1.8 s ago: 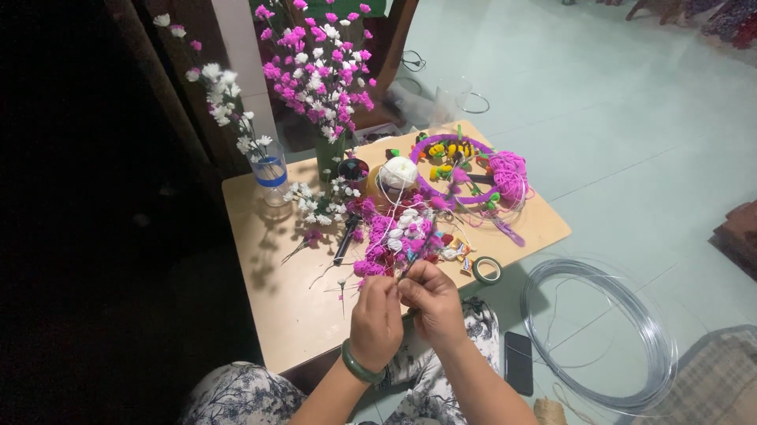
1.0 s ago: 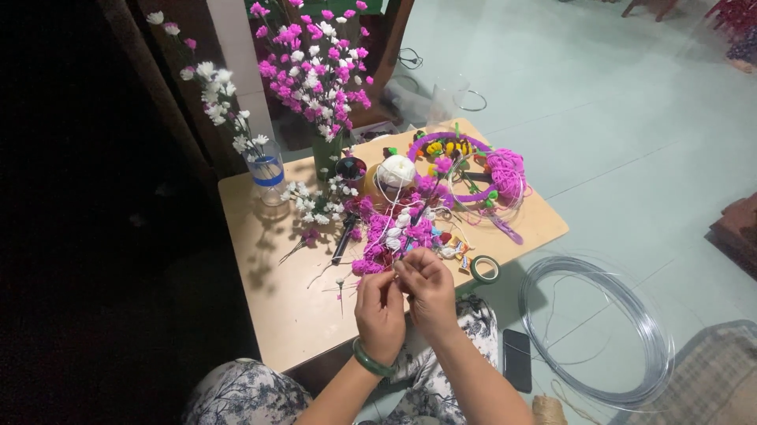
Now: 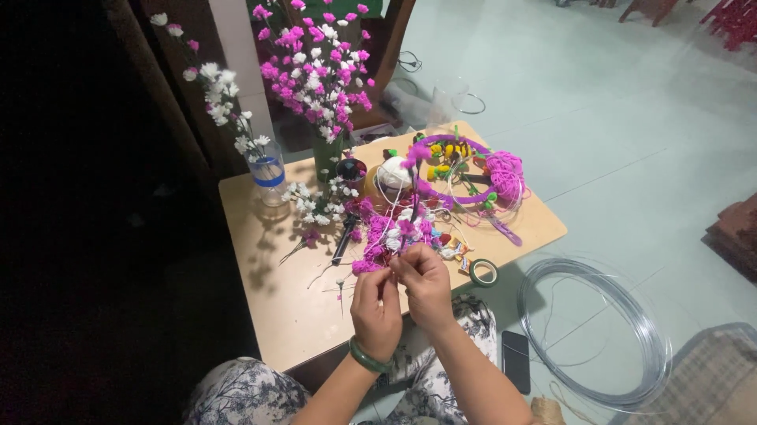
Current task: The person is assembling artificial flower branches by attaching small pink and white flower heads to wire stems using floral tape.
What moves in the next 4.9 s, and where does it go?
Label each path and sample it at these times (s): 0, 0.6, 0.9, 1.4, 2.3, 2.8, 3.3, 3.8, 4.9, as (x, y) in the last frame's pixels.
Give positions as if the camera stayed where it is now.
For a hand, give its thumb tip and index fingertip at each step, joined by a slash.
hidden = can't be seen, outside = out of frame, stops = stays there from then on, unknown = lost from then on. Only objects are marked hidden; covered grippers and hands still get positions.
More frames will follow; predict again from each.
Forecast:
wire branch with pink flowers: (414, 213) (418, 218) (395, 217) (402, 216) (403, 215) (402, 218) (419, 228) (422, 229) (370, 244)
left hand: (392, 281)/(392, 270) (389, 282)/(394, 274) (391, 282)/(390, 274) (381, 278)/(386, 268) (381, 280)/(386, 271) (382, 280)/(385, 271) (378, 284)/(381, 276) (377, 283)/(379, 274) (377, 275)/(371, 276)
right hand: (396, 264)/(405, 268) (397, 269)/(402, 264) (394, 265)/(402, 262) (390, 264)/(391, 261) (390, 265)/(381, 245) (399, 270)/(394, 261) (392, 284)/(397, 274) (393, 279)/(396, 273) (377, 279)/(372, 282)

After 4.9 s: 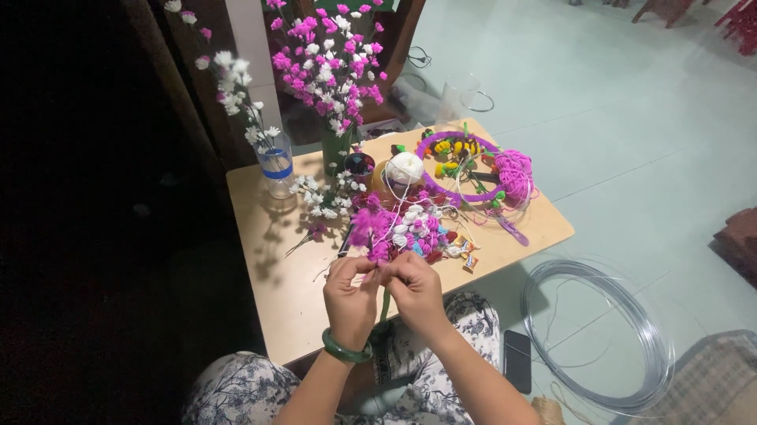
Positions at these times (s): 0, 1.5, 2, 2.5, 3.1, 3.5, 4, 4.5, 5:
wire branch with pink flowers: (377, 238) (363, 224) (381, 228) (367, 224) (361, 226) (365, 225) (411, 227) (402, 228) (392, 230)
left hand: (383, 269)/(377, 270) (373, 266)/(382, 263) (388, 268)/(384, 269) (377, 268)/(388, 266) (384, 270)/(379, 263) (384, 275)/(379, 259) (300, 246)/(293, 240) (295, 239)/(298, 245) (295, 239)/(295, 240)
right hand: (383, 273)/(378, 276) (374, 281)/(374, 281) (381, 273)/(384, 282) (381, 283)/(387, 285) (380, 280)/(382, 284) (380, 279)/(383, 282) (411, 278)/(413, 282) (405, 283)/(408, 287) (398, 285)/(401, 289)

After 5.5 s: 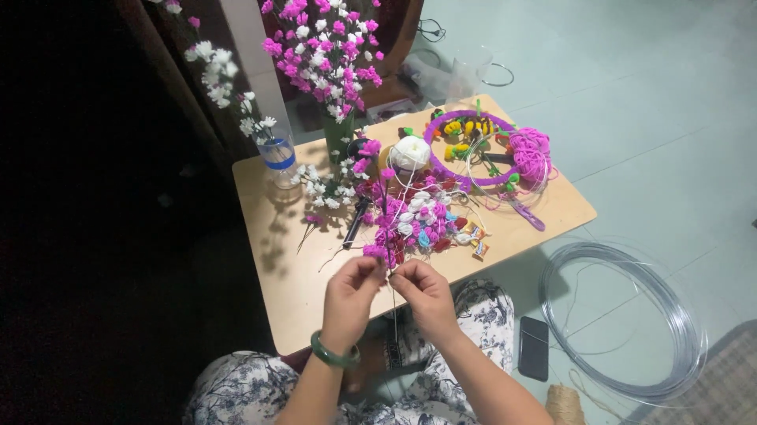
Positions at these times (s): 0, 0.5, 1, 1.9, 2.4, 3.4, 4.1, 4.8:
wire branch with pink flowers: (384, 221) (381, 223) (383, 222) (374, 229) (375, 229) (353, 234) (369, 224) (359, 229)
small pink flower sprig: (373, 255) (375, 255) (375, 254) (376, 254) (376, 255) (376, 255) (372, 255) (374, 275)
left hand: (384, 271)/(386, 266) (379, 273)/(382, 263) (382, 276)/(383, 267) (383, 278)/(377, 269) (379, 272)/(375, 261) (380, 270)/(376, 263) (385, 286)/(385, 275) (382, 310)/(380, 304)
right hand: (392, 279)/(394, 282) (391, 282)/(390, 283) (389, 282)/(389, 285) (391, 288)/(391, 290) (389, 288)/(390, 289) (387, 282)/(385, 279) (396, 299)/(397, 298) (394, 321)/(391, 314)

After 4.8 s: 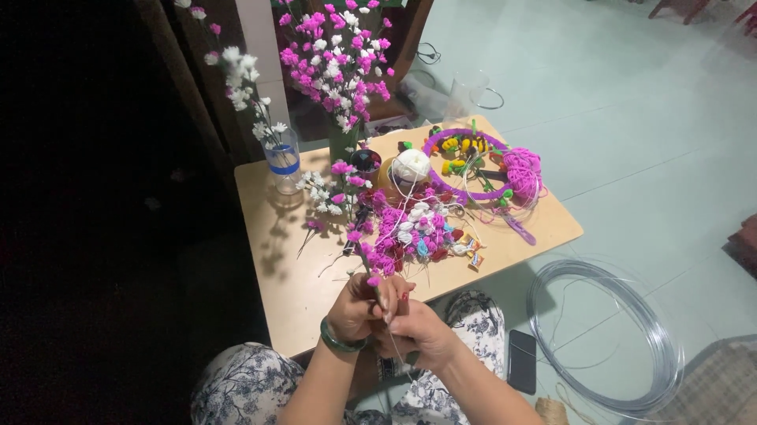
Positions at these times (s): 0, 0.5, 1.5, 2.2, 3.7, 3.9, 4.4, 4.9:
wire branch with pink flowers: (361, 236) (367, 232) (381, 223) (372, 234) (371, 227) (377, 228) (370, 231) (396, 229)
small pink flower sprig: (375, 281) (372, 257) hidden (372, 259) (374, 258) (375, 259) (370, 259) hidden
left hand: (383, 315)/(380, 309) (398, 269)/(385, 270) (390, 266)/(389, 263) (391, 281)/(386, 281) (404, 281)/(391, 269) (392, 280)/(388, 274) (383, 281)/(393, 270) (298, 241)/(297, 237)
right hand: (392, 326)/(390, 319) (397, 280)/(397, 277) (397, 280)/(400, 288) (395, 295)/(394, 296) (397, 288)/(397, 292) (395, 293)/(396, 297) (396, 299)/(395, 295) (409, 290)/(409, 292)

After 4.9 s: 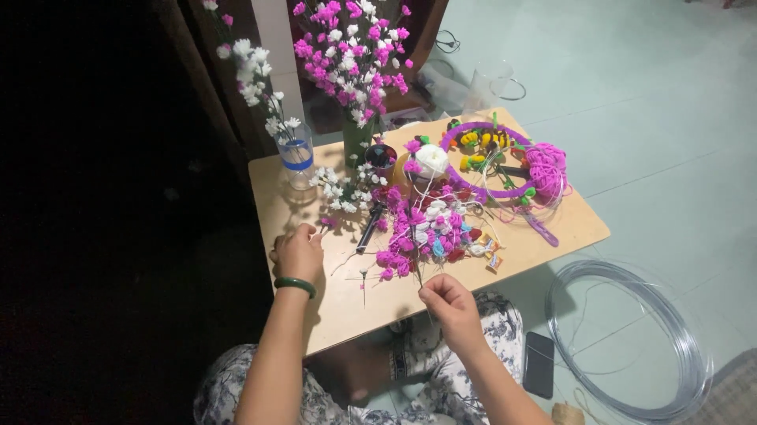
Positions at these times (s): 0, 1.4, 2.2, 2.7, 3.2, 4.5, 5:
wire branch with pink flowers: (414, 230) (402, 223) (374, 230) (376, 225) (381, 225) (391, 229) (374, 230)
small pink flower sprig: (324, 226) (330, 240) (373, 275) (377, 274) (380, 275) (381, 273) (372, 267)
left hand: (315, 238)/(314, 234) (338, 252)/(338, 244) (383, 286)/(379, 280) (392, 283)/(389, 276) (395, 287)/(389, 283) (385, 286)/(386, 274) (382, 284)/(373, 277)
right hand: (425, 294)/(425, 295) (403, 286)/(405, 287) (388, 295)/(389, 297) (388, 292)/(388, 297) (388, 304)/(397, 310) stops

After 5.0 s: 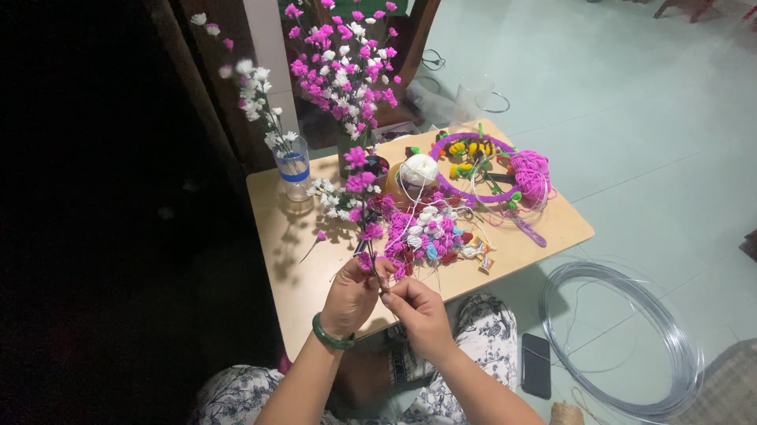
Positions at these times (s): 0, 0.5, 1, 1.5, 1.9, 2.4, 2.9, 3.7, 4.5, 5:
wire branch with pink flowers: (367, 230) (365, 225) (354, 221) (351, 227) (384, 219) (381, 215) (375, 216) (367, 218) (369, 218) (374, 216)
small pink flower sprig: (367, 263) (372, 258) (377, 252) (371, 273) (392, 250) hidden hidden (379, 253) stops
left hand: (377, 282)/(368, 275) (390, 276)/(384, 269) (386, 272)/(384, 273) (386, 297)/(380, 297) (397, 281)/(397, 262) (397, 273)/(392, 268) (400, 272)/(387, 261) (386, 272)/(385, 270) (388, 274)/(395, 268) (401, 276)/(392, 269)
right hand: (388, 298)/(389, 302) (396, 284)/(397, 289) (387, 284)/(387, 289) (392, 310)/(387, 307) (398, 283)/(399, 292) (389, 288)/(392, 289) (394, 282)/(396, 288) (383, 288)/(386, 289) (381, 291)/(392, 293) (390, 285)/(394, 296)

